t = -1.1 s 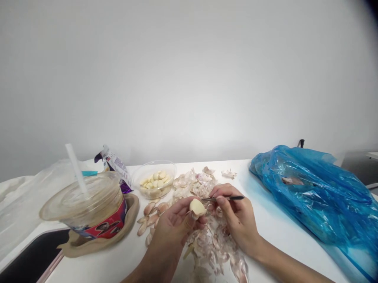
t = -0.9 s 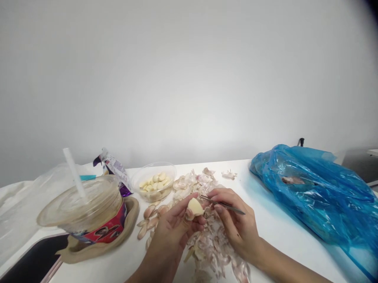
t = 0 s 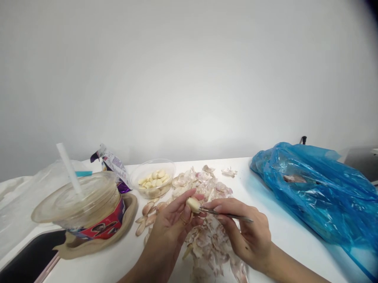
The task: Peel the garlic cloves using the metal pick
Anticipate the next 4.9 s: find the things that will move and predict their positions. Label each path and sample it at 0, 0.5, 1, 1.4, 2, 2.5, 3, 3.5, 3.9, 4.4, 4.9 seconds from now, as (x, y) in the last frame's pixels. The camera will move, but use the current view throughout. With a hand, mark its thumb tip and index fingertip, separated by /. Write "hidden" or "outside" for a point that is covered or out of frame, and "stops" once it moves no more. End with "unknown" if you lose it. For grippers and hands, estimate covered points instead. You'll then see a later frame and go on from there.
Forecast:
metal pick (tweezers): (226, 215) (226, 215) (228, 207) (228, 207) (223, 200) (220, 202) (216, 200) (219, 199) (219, 202) (210, 207) (216, 207)
left hand: (191, 202)/(194, 190) (191, 204)/(195, 193) (193, 205)/(195, 194) (193, 205)/(195, 194) (196, 207)/(199, 198) (194, 202)/(196, 195) (190, 201)/(195, 194) (193, 207)/(197, 196) (193, 207)/(197, 197) (192, 204)/(197, 194) (196, 209)/(200, 197)
right hand: (222, 220)/(215, 213) (222, 219)/(215, 212) (224, 212)/(217, 205) (225, 211)/(219, 204) (221, 203)/(214, 202) (219, 205)/(212, 200) (215, 204)/(208, 198) (218, 203)/(213, 198) (217, 208)/(211, 199) (218, 220)/(205, 207) (216, 218)/(203, 205)

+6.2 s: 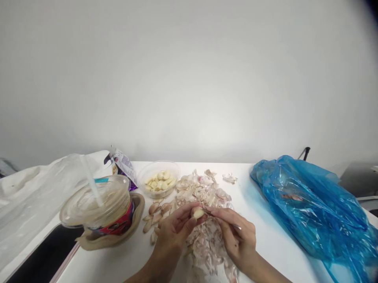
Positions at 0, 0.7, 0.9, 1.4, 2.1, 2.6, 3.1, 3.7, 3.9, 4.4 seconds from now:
metal pick (tweezers): (223, 220) (219, 211) (224, 206) stops
left hand: (197, 216)/(200, 204) (195, 215)/(200, 203) (197, 214)/(201, 202) (196, 212)/(198, 201) (198, 213)/(197, 201) (193, 211)/(200, 201) (193, 212)/(200, 201) (197, 211)/(196, 204) (197, 212)/(193, 206) (200, 215)/(195, 210)
right hand: (221, 222)/(212, 214) (222, 214)/(214, 210) (223, 206)/(218, 205) (222, 203)/(220, 201) (223, 206)/(218, 205) (224, 199)/(220, 202) (222, 199)/(219, 202) (223, 202)/(219, 203) (223, 202)/(218, 204) (216, 208)/(219, 204)

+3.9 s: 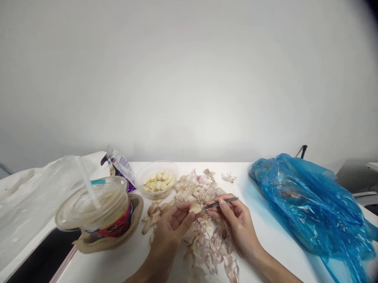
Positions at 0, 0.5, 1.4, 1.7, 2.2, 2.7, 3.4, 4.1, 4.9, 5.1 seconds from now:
pale garlic clove: (196, 208) (197, 211) (198, 218) (200, 219) (201, 219) (196, 216) (196, 215) (196, 215) (201, 223) (203, 226)
metal pick (tweezers): (220, 203) (222, 204) (219, 206) (218, 207) (221, 206) (226, 210) (228, 230) (225, 227) (215, 221) (214, 220)
left hand: (196, 212)/(192, 206) (200, 215)/(194, 210) (201, 221)/(200, 213) (205, 221)/(204, 213) (203, 222)/(203, 214) (201, 218)/(199, 207) (199, 218)/(197, 206) (198, 218)/(199, 205) (205, 226)/(206, 212) (206, 231)/(206, 216)
right hand: (222, 201)/(218, 203) (215, 207)/(218, 204) (211, 210)/(215, 211) (213, 211)/(216, 211) (217, 210)/(220, 209) (225, 209)/(217, 209) (224, 233)/(219, 229) (221, 230)/(215, 226) (226, 231)/(215, 231) (227, 231)/(218, 232)

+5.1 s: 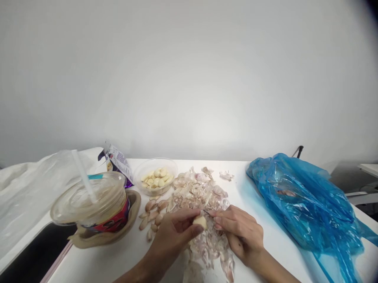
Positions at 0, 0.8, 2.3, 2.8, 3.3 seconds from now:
pale garlic clove: (200, 222) (207, 239) (193, 212) (195, 215) (192, 212)
metal pick (tweezers): (211, 216) (217, 212) (224, 217) (221, 218) (224, 217)
left hand: (204, 227)/(203, 212) (212, 246)/(211, 219) (197, 217)/(192, 205) (198, 219)/(194, 208) (196, 215)/(192, 205)
right hand: (224, 226)/(215, 228) (228, 220)/(220, 219) (220, 220)/(218, 216) (221, 220)/(217, 218) (224, 218)/(219, 216)

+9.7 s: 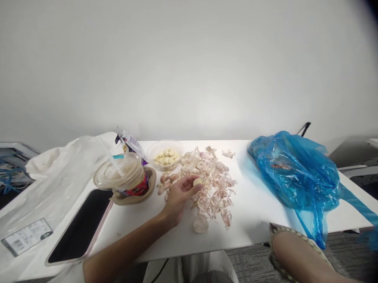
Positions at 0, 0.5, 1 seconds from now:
left hand: (200, 187)/(199, 179) (201, 188)/(199, 177) (195, 179)/(203, 179)

